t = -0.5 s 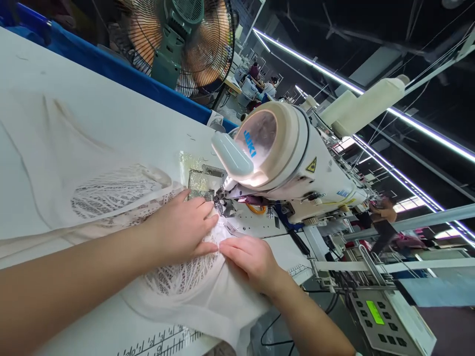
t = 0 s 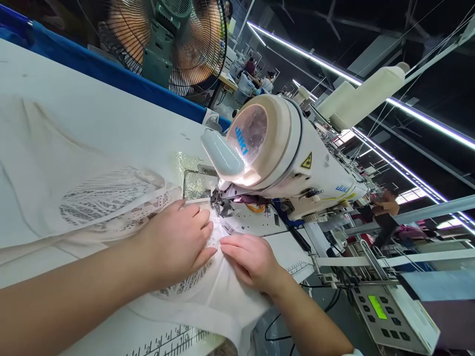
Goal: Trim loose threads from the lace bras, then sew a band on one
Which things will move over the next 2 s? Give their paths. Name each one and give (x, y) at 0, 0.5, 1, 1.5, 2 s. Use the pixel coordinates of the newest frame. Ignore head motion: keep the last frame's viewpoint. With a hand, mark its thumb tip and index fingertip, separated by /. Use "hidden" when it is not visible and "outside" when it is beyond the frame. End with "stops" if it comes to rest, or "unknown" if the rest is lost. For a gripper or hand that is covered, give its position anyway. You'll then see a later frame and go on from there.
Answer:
white lace bra: (156, 232) (160, 228) (170, 229) (189, 215) (190, 210)
left hand: (212, 246)/(203, 239) (201, 232)/(201, 228) (162, 268)/(177, 223) (158, 237)/(181, 204) (160, 208)/(180, 185)
right hand: (233, 257)/(219, 252) (234, 251)/(219, 245) (235, 256)/(220, 248) (233, 248)/(222, 242) (234, 247)/(221, 241)

